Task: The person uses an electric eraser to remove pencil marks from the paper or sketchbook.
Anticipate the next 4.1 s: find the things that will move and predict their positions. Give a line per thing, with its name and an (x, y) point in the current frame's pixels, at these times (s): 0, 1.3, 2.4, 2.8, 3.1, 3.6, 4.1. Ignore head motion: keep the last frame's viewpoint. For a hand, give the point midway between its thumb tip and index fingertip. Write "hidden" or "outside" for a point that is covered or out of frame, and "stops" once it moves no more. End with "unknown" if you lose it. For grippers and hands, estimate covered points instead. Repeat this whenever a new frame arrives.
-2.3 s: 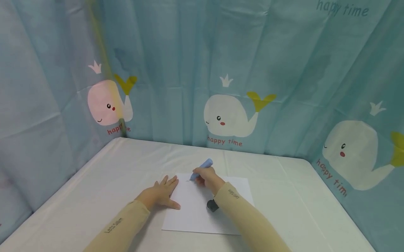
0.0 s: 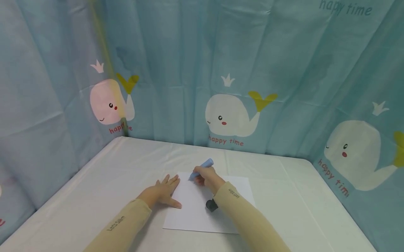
light blue electric eraser: (201, 169) (200, 169) (200, 169) (205, 169) (232, 168) (272, 182) (275, 198)
right hand: (192, 173) (190, 174) (189, 174) (194, 172) (221, 168) (269, 181) (273, 199)

